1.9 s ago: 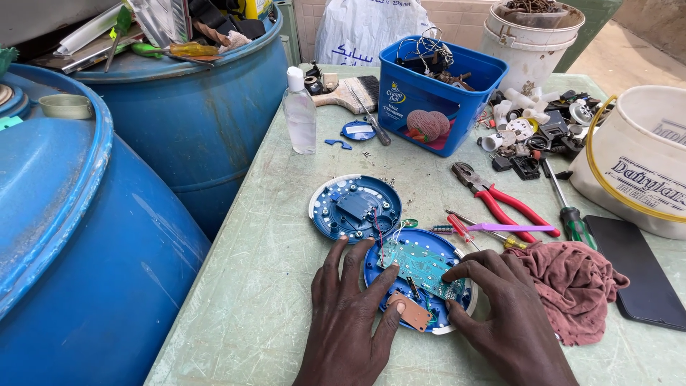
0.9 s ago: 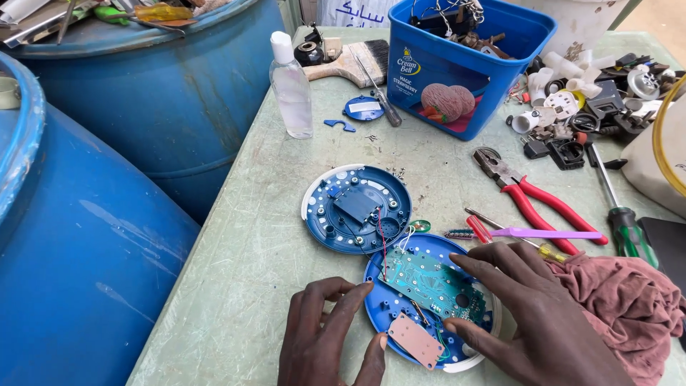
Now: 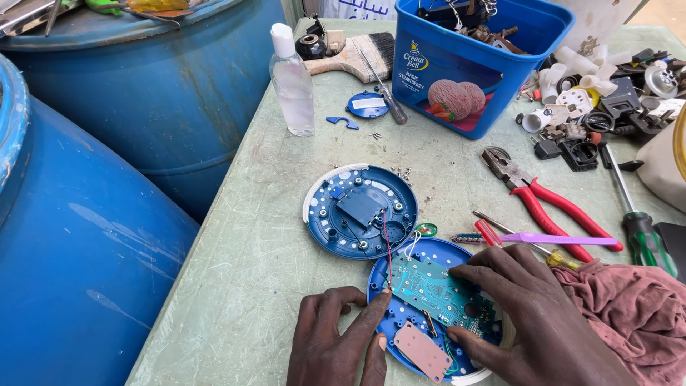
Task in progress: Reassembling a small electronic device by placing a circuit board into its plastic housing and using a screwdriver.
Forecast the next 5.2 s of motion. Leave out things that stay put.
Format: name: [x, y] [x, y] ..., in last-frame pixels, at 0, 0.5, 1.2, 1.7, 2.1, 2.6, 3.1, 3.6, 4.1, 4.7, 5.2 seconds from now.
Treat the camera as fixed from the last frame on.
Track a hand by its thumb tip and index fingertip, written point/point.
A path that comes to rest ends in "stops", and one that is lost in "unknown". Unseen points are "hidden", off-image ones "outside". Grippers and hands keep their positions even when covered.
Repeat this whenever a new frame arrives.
left hand: [378, 337]/[389, 292] [378, 335]/[388, 294] [374, 356]/[402, 297] [377, 360]/[401, 297] [378, 357]/[403, 295] [374, 354]/[402, 296] [375, 355]/[403, 297] stops
right hand: [445, 333]/[446, 276] [451, 338]/[448, 273] [456, 342]/[452, 274] [453, 341]/[451, 275] [456, 339]/[450, 270] [457, 342]/[452, 275] [457, 341]/[448, 275] [454, 343]/[450, 277] [454, 343]/[450, 275] [457, 339]/[449, 274] [457, 338]/[449, 271]

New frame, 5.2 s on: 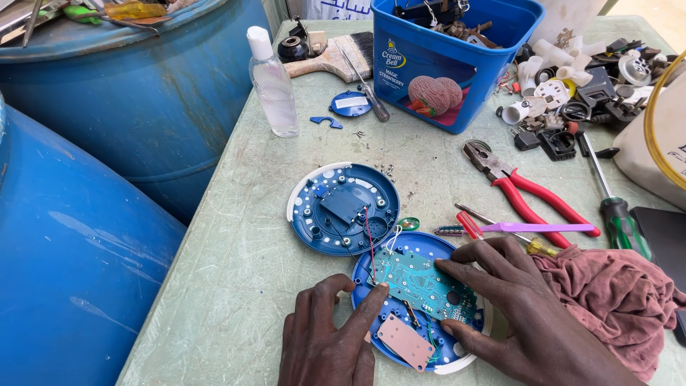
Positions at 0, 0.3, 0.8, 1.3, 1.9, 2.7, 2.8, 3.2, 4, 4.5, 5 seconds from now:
left hand: [362, 351]/[384, 287] [362, 350]/[384, 287] [361, 345]/[383, 286] [377, 347]/[385, 303] [403, 357]/[390, 312] [401, 356]/[389, 312] [398, 350]/[387, 313] [394, 336]/[382, 311] [404, 352]/[405, 329] [402, 347]/[399, 319] [403, 344]/[398, 318]

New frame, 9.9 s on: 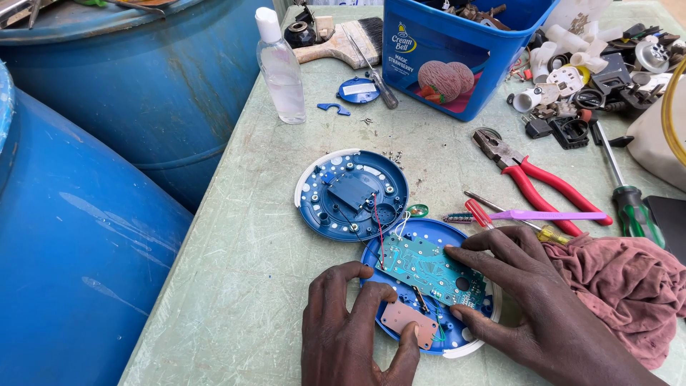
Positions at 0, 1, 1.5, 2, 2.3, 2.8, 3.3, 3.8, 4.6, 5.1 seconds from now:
left hand: [412, 332]/[393, 301] [415, 335]/[391, 309] [415, 336]/[392, 306] [415, 338]/[393, 307] [410, 337]/[393, 318] [400, 335]/[393, 315] [402, 338]/[393, 313] [399, 343]/[408, 332] [402, 355]/[412, 336] [399, 350]/[414, 338]
right hand: [449, 314]/[437, 249] [450, 314]/[438, 249] [452, 316]/[438, 246] [453, 313]/[439, 245] [466, 303]/[450, 238] [446, 179]/[437, 167] [456, 348]/[431, 334] [447, 348]/[419, 335] [458, 348]/[431, 325] [459, 352]/[436, 324]

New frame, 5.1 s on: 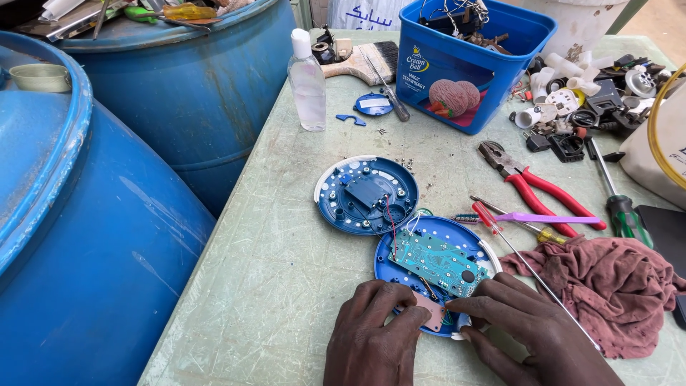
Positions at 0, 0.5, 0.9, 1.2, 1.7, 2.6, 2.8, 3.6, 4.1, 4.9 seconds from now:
left hand: [414, 327]/[427, 316] [404, 333]/[429, 316] [403, 331]/[429, 318] [410, 328]/[426, 323] [421, 310]/[433, 306] [418, 341]/[426, 300] [425, 324]/[429, 299] [416, 336]/[426, 298] [418, 337]/[426, 301] [418, 340]/[425, 314]
right hand: [467, 332]/[447, 307] [459, 332]/[436, 314] [456, 328]/[433, 313] [457, 331]/[434, 311] [474, 273]/[450, 262] [433, 181]/[431, 182] [437, 179]/[433, 180] [477, 238]/[476, 254] [443, 309]/[449, 321] [442, 310]/[441, 319]

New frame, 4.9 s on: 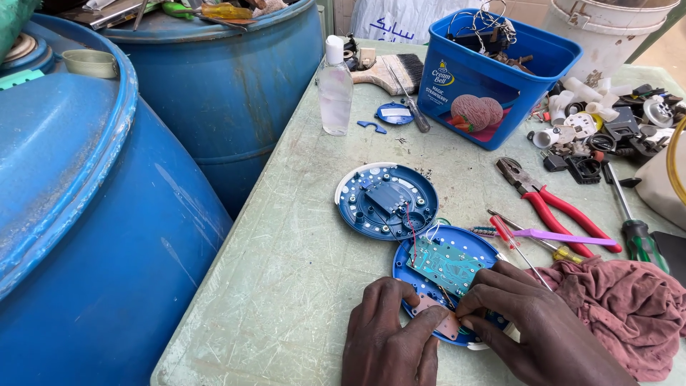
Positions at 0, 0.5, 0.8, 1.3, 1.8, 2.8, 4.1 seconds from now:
left hand: [436, 345]/[445, 320] [435, 346]/[447, 314] [432, 343]/[447, 315] [431, 338]/[449, 319] [434, 343]/[448, 314] [434, 347]/[450, 313] [444, 306]/[414, 304]
right hand: [462, 317]/[459, 327] [456, 325]/[462, 324] [452, 324]/[459, 324] [470, 314]/[468, 307] [460, 325]/[462, 326] [470, 309]/[472, 312] [437, 177]/[431, 174]

